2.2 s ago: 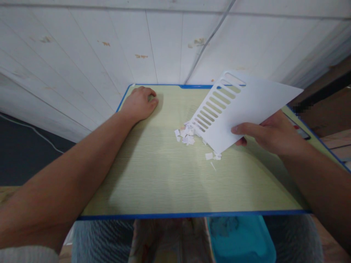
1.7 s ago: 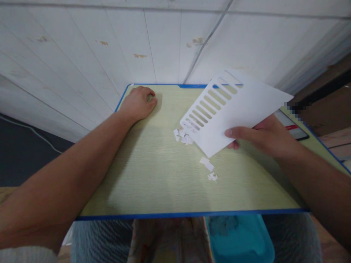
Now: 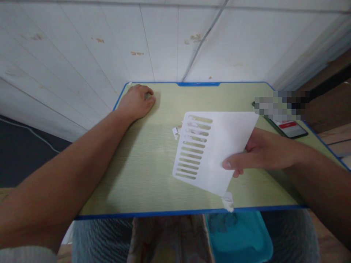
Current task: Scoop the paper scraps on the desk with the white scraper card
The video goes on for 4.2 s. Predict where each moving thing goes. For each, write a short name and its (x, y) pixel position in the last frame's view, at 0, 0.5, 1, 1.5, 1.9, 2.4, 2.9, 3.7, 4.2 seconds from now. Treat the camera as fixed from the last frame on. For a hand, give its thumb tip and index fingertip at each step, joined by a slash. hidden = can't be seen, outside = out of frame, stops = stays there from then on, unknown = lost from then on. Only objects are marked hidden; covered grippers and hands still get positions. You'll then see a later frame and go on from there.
white slotted scraper card: (215, 148) (218, 149) (217, 153) (270, 75) (245, 96) (242, 101) (230, 112) (231, 111) (219, 118)
right hand: (222, 167)/(223, 164) (226, 167)/(224, 163) (226, 172)/(228, 168) (234, 103)/(239, 111) (220, 119)/(231, 131) (220, 122)/(232, 133) (219, 135)/(231, 143) (216, 135)/(229, 140) (209, 143)/(221, 147)

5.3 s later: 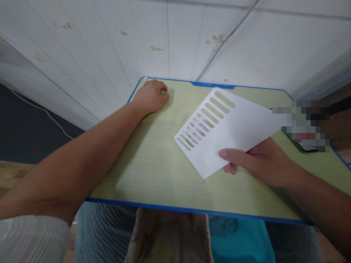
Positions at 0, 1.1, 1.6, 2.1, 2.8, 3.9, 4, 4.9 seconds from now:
white slotted scraper card: (226, 130) (223, 143) (221, 147) (269, 106) (257, 116) (248, 128) (253, 124) (230, 145)
right hand: (213, 156)/(228, 162) (212, 172)/(226, 191) (211, 177)/(223, 196) (238, 128)/(238, 145) (227, 135)/(237, 154) (221, 145)/(232, 164) (221, 144)/(232, 165) (217, 168)/(230, 186)

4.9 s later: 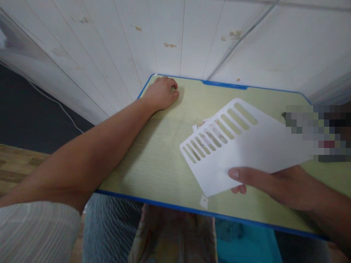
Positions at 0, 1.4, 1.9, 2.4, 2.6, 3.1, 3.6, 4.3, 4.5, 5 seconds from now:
white slotted scraper card: (242, 148) (290, 108) (302, 103) (285, 111) (290, 108) (297, 103) (267, 121) (246, 143) (244, 150) (246, 152)
right hand: (226, 170)/(240, 190) (251, 129)/(264, 145) (254, 123)/(266, 139) (251, 128)/(266, 143) (252, 127)/(268, 144) (261, 125)/(273, 137) (251, 140)/(260, 151) (247, 163)/(241, 161) (251, 167)/(246, 166) (251, 174)/(247, 173)

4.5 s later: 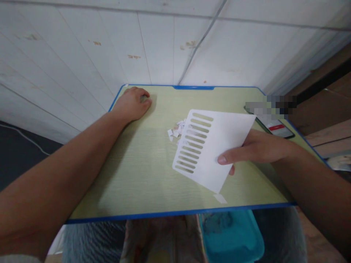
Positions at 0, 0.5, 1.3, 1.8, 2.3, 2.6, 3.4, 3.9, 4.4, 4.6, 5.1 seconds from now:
white slotted scraper card: (212, 146) (214, 148) (234, 111) (208, 109) (188, 114) (216, 107) (234, 103) (244, 98) (253, 127) (269, 136) (282, 152)
pile of white paper scraps: (180, 131) (180, 131) (180, 131) (172, 136) (188, 144) (185, 136) (188, 131) stops
left hand: (151, 100)/(152, 99) (151, 100)/(152, 99) (150, 101)/(153, 98) (150, 100)/(152, 98) (141, 98)/(145, 95) (140, 100)/(144, 94) (154, 99)/(156, 95) (153, 102)/(154, 98) (156, 105)/(157, 101) (157, 106)/(157, 99) (155, 105)/(154, 101)
right hand: (219, 161)/(217, 160) (220, 168)/(218, 167) (222, 123)/(227, 123) (195, 123)/(202, 122) (183, 127)/(185, 125) (202, 121)/(205, 120) (220, 116)/(228, 132) (226, 114)/(229, 124) (235, 139)/(237, 152) (248, 145)/(248, 163) (257, 160)/(258, 179)

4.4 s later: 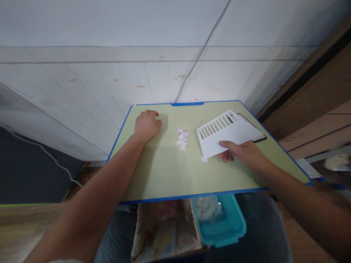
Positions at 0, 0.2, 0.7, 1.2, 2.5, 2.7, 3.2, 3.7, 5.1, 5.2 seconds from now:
white slotted scraper card: (228, 133) (237, 139) (246, 149) (252, 155) (239, 143) (242, 145) (246, 154) (249, 158) (213, 128) (214, 129)
right hand: (216, 142)/(220, 152) (223, 146)/(227, 159) (231, 156)/(233, 170) (236, 163)/(245, 179) (227, 152)/(227, 161) (230, 153)/(231, 164) (234, 164)/(239, 180) (237, 167)/(245, 177) (198, 137)/(204, 144) (199, 136)/(204, 144)

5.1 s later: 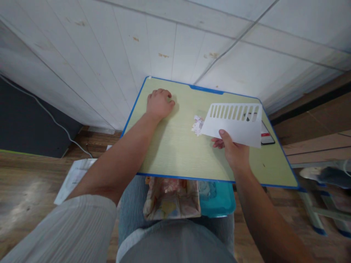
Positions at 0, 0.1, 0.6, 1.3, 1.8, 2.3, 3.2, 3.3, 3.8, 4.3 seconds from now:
white slotted scraper card: (234, 123) (235, 124) (230, 126) (236, 130) (238, 133) (243, 140) (240, 140) (239, 137) (250, 133) (232, 142)
right hand: (218, 128)/(218, 135) (219, 128)/(218, 135) (217, 133)/(218, 139) (221, 134)/(222, 140) (223, 138)/(224, 144) (228, 146)/(228, 156) (226, 146)/(225, 157) (225, 142)/(224, 152) (229, 136)/(227, 145) (218, 149)/(217, 163)

